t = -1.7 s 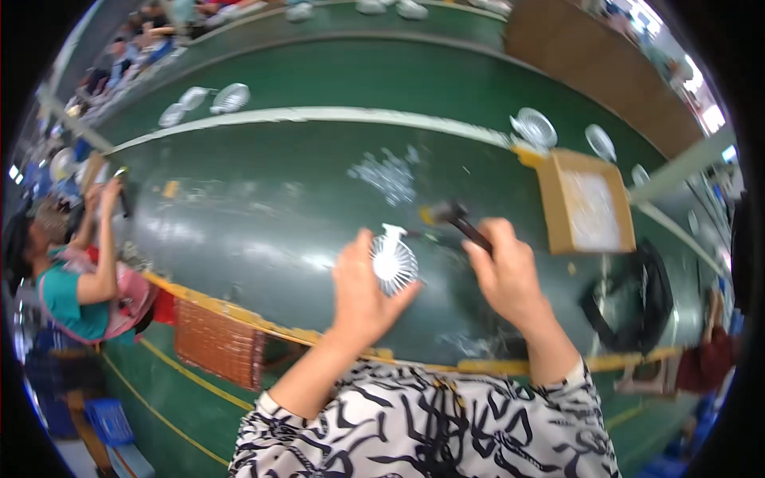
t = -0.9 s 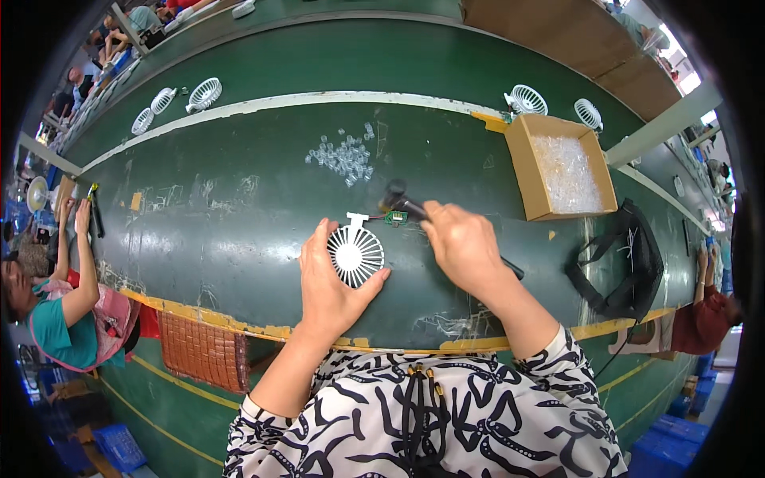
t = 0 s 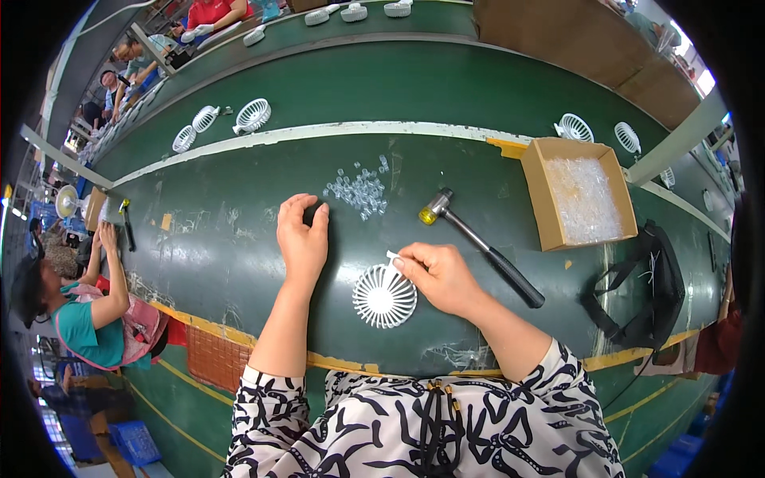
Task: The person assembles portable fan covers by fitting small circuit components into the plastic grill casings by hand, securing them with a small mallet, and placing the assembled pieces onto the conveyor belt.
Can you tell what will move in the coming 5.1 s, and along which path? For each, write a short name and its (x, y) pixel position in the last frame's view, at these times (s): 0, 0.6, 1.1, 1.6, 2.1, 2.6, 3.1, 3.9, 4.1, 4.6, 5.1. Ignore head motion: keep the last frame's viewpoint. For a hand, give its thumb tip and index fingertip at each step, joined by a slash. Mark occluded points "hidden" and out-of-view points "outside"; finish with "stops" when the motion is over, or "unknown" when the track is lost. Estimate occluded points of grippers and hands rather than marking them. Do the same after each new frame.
white fan grill with circuit board: (384, 296) (387, 299) (388, 302) (396, 299) (402, 311) (403, 308) (388, 303) (425, 101) (581, 124) stops
white fan grill with circuit board: (252, 115) (252, 115) (252, 115) (252, 115) (252, 115) (252, 115) (252, 115) (252, 115) (252, 115) (428, 86) (399, 67)
left hand: (323, 206)/(315, 201) (327, 204)/(330, 195) (327, 219)/(329, 211) (353, 250)/(356, 241) (372, 267)/(377, 258) (388, 271)/(391, 262) (377, 261)/(384, 264) (435, 107)/(428, 91) (406, 105)/(424, 87) (401, 114)/(407, 105) (382, 89)/(381, 85)
right hand: (398, 263)/(400, 265) (400, 267)/(400, 264) (401, 270)/(403, 268) (397, 258)/(396, 264) (397, 263)/(393, 274) (397, 266)/(402, 275) (402, 267)/(399, 264) (376, 255)/(375, 249) (373, 258)/(374, 253) stops

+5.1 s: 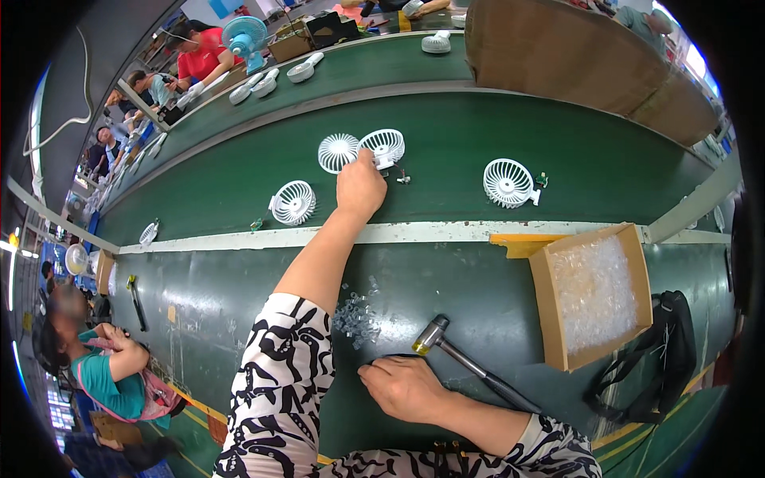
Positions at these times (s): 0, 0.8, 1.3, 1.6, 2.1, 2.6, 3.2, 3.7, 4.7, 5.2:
white fan grill with circuit board: (382, 148) (416, 145) (250, 153) (204, 261) (236, 344) (353, 402) (358, 403) (355, 398) (371, 453) (395, 430)
white fan grill with circuit board: (338, 153) (371, 165) (337, 243) (256, 304) (253, 343) stops
left hand: (370, 168)/(369, 161) (402, 167)/(406, 160) (247, 183)/(256, 179) (203, 285)/(209, 281) (243, 386)/(246, 380) (351, 431)/(341, 418) (378, 415)/(370, 403) (379, 413)/(373, 401) (364, 405)/(371, 407) (413, 382)/(404, 389)
right hand: (367, 381)/(368, 373) (370, 380)/(370, 375) (369, 375)/(374, 374) (367, 370)/(365, 365) (370, 364)/(369, 358) (396, 368)/(392, 364) (390, 419)/(399, 402) (388, 409)/(386, 405) (389, 427)/(394, 423) (465, 375)/(474, 364)

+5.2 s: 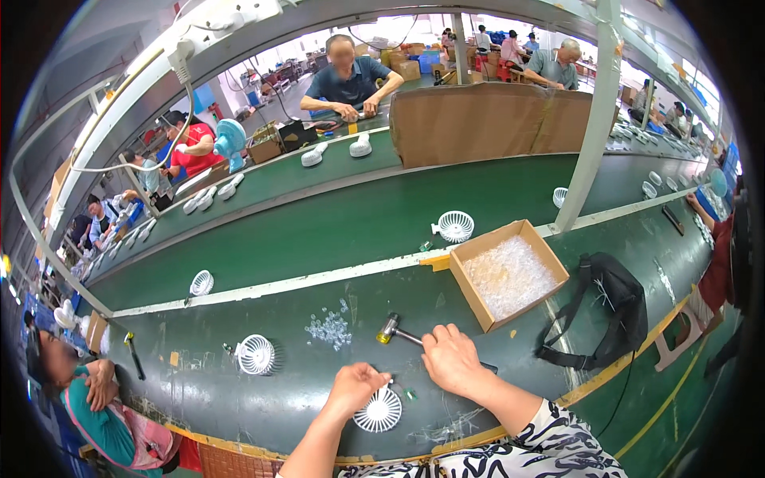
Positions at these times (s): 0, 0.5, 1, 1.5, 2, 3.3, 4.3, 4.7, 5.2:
small mallet with yellow tip and black handle: (433, 347) (422, 357) (421, 376) (447, 352) stops
white fan grill with circuit board: (378, 409) (367, 385) (360, 391) (353, 395) (359, 387) (392, 392) (426, 276) (460, 198) (460, 198)
left hand: (386, 374)/(380, 383) (396, 402)/(350, 366) (395, 397)/(349, 365) (389, 400)/(337, 368) (309, 343)/(303, 337) (357, 384)/(357, 375) (339, 301)/(341, 298) (381, 276)/(374, 261) (264, 364)/(253, 360)
right hand: (425, 357)/(429, 347) (424, 365)/(426, 350) (424, 381)/(414, 361) (381, 365)/(384, 357) (381, 366)/(379, 369) (375, 374)/(372, 378) (374, 362)/(376, 349) (379, 367)/(378, 362) (379, 360)/(378, 356)

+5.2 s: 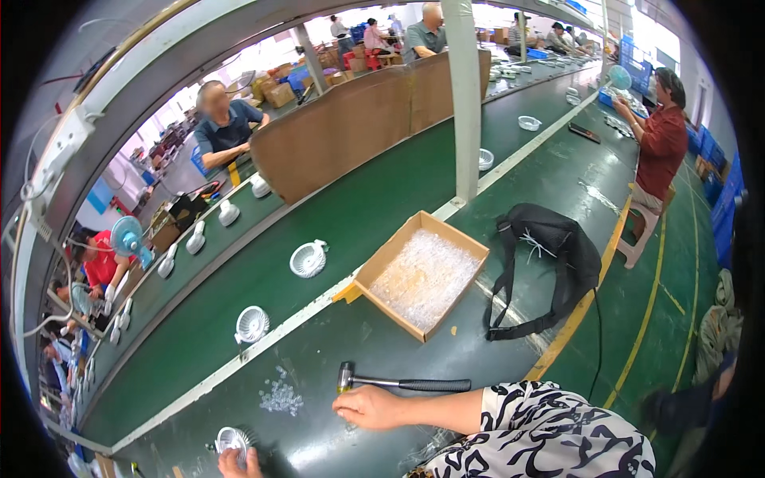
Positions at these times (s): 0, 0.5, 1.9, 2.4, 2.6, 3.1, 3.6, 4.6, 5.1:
small mallet with yellow tip and black handle: (400, 384) (400, 384) (400, 384) (400, 384) (400, 384) (400, 384) (400, 384) (379, 414) (371, 418)
white fan grill with circuit board: (233, 446) (305, 466) (310, 458) (307, 456) (310, 457) outside outside (335, 447) (340, 451)
left hand: (250, 454)/(240, 455) (326, 453)/(307, 444) (345, 469)/(324, 458) (342, 466)/(318, 455) (343, 468)/(324, 458) (334, 469)/(331, 463) (335, 456)/(344, 457) (365, 444)/(301, 436) (373, 448)/(308, 442)
right hand: (340, 414)/(338, 410) (342, 408)/(326, 395) (353, 463)/(352, 455) (352, 461)/(350, 463) (352, 463)/(352, 464) (347, 467)/(346, 465) (353, 459)/(356, 453) (367, 421)/(359, 410) (366, 422)/(346, 415)

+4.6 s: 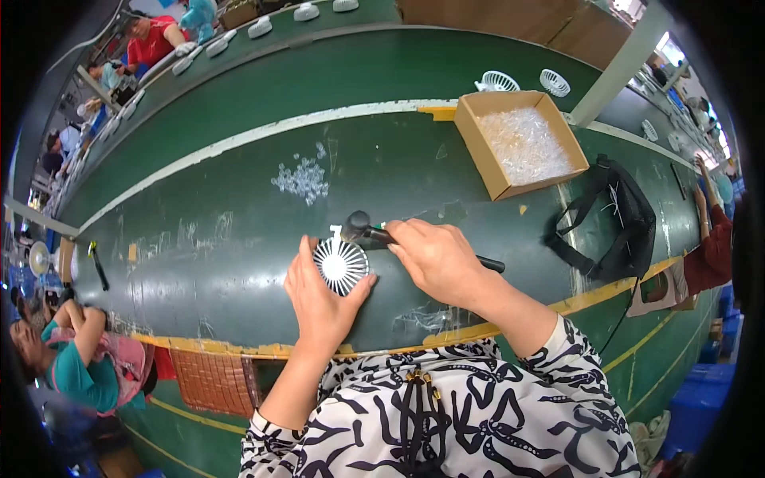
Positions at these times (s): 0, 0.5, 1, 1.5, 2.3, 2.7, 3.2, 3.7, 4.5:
small mallet with yellow tip and black handle: (418, 246) (400, 249) (441, 221) stops
white fan grill with circuit board: (339, 265) (343, 274) (343, 276) (346, 280) (346, 277) (348, 288) (369, 271) (374, 274) (357, 273)
left hand: (366, 281)/(304, 237) (372, 291)/(307, 249) (364, 292)/(304, 241) (311, 221)/(303, 221) (299, 219)/(301, 213) (297, 232)/(297, 225) (329, 235)/(329, 224) (340, 242)/(341, 231) (343, 231)/(350, 234)
right hand: (396, 249)/(396, 230) (389, 252)/(374, 231) (354, 245)/(355, 244) (354, 248)/(354, 247) (354, 248)/(354, 249) (357, 260)/(355, 255) (362, 229)/(356, 234) (363, 232)/(357, 238) (367, 229)/(367, 234)

